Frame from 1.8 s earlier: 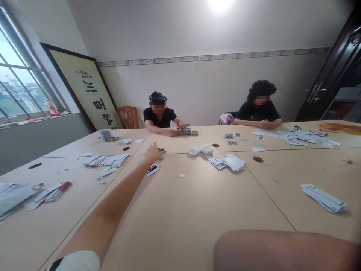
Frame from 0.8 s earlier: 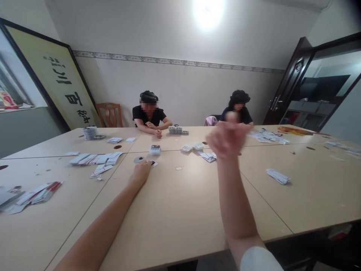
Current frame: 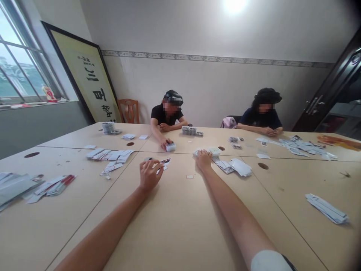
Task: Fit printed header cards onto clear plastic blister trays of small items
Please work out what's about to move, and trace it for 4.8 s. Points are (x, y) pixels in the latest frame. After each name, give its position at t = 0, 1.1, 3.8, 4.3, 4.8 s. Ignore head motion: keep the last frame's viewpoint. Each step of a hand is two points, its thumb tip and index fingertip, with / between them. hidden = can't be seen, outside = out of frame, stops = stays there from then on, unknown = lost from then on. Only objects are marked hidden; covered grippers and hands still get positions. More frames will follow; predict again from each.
black printed header label: (165, 161) (165, 164) (191, 173) (193, 173) (228, 160)
clear plastic blister tray: (198, 154) (181, 174) (186, 173) stops
right hand: (195, 156)/(197, 152) (181, 181)/(180, 174) (195, 177)/(194, 176) (195, 176)/(195, 174) (219, 163)/(227, 159)

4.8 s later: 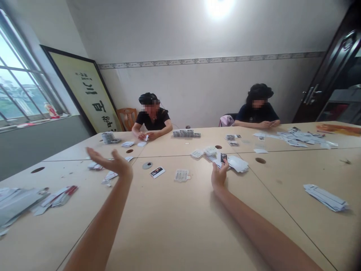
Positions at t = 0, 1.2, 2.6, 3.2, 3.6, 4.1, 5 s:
black printed header label: (223, 158) (189, 172) (189, 174) stops
left hand: (114, 149)/(89, 150) (187, 176)/(190, 172) (189, 176)/(189, 174) (191, 176)/(190, 175) (190, 175)/(189, 175) (189, 175)/(191, 176) (188, 176)/(190, 178)
right hand: (215, 162)/(223, 158) (191, 175)/(192, 170) (190, 174)/(191, 174) (190, 174)/(192, 175) (189, 174)/(189, 175) (191, 174)/(190, 177) (188, 176)/(188, 178)

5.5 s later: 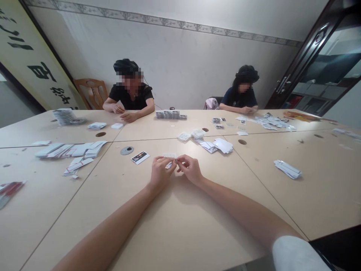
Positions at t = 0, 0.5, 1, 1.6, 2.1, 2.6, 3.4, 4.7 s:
black printed header label: (174, 160) (176, 160) (175, 160) (173, 159) (173, 157) (174, 159) (174, 160) (163, 153)
left hand: (174, 160)/(176, 163) (175, 160)/(176, 159) (174, 160)/(176, 161) (172, 159)/(173, 161) (170, 153)/(168, 157) (171, 155)/(171, 157) (173, 156)/(172, 160) (156, 149)/(159, 150)

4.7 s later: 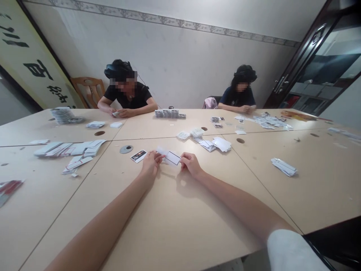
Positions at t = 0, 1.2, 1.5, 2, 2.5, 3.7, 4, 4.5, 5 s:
black printed header label: (162, 152) (161, 152) (169, 145) (176, 149) (185, 149) (180, 142) (182, 140) (178, 145) (183, 145)
clear plastic blister tray: (167, 156) (167, 156) (167, 156) (167, 156) (167, 156) (174, 158) (177, 156) (176, 155) (176, 153)
white label backing paper: (173, 158) (206, 141) (219, 142) stops
left hand: (156, 148)/(158, 149) (156, 146)/(159, 147) (174, 158)/(167, 143) (184, 172)/(186, 151) (179, 169)/(185, 154) (180, 163)/(176, 148) (179, 166)/(183, 153) (170, 162)/(177, 165) (167, 163)/(174, 161)
right hand: (177, 156)/(177, 159) (209, 140)/(212, 140) (212, 141)/(214, 141) (179, 149)/(177, 151) (184, 148)/(184, 151) (177, 157)/(181, 143) (181, 151)/(183, 142) (181, 151)/(179, 146) (180, 156)/(183, 147)

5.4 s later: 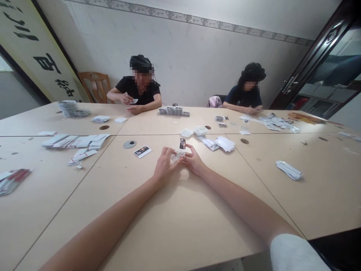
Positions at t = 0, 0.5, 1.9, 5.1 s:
black printed header label: (183, 143) (189, 140) (191, 140) (187, 90)
clear plastic blister tray: (178, 155) (181, 153) (180, 155) (173, 122)
left hand: (181, 158)/(176, 156) (180, 156)/(180, 156) (174, 153)/(176, 151) unknown
right hand: (181, 156)/(184, 145) (182, 153)/(189, 141) (184, 150)/(191, 140) (174, 122)/(189, 97)

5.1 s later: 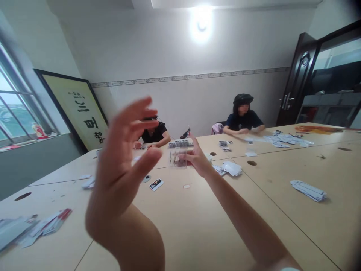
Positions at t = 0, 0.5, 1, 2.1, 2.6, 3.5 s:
black printed header label: (186, 134) (188, 126) (188, 146) (196, 151) (196, 152) (199, 154)
clear plastic blister tray: (178, 157) (181, 150) hidden (191, 155) (193, 156) (192, 159)
right hand: (179, 157)/(189, 136) (182, 147)/(189, 129) (186, 147)/(189, 147) (191, 149)/(198, 153) (191, 149)/(197, 153) (194, 151)/(198, 155)

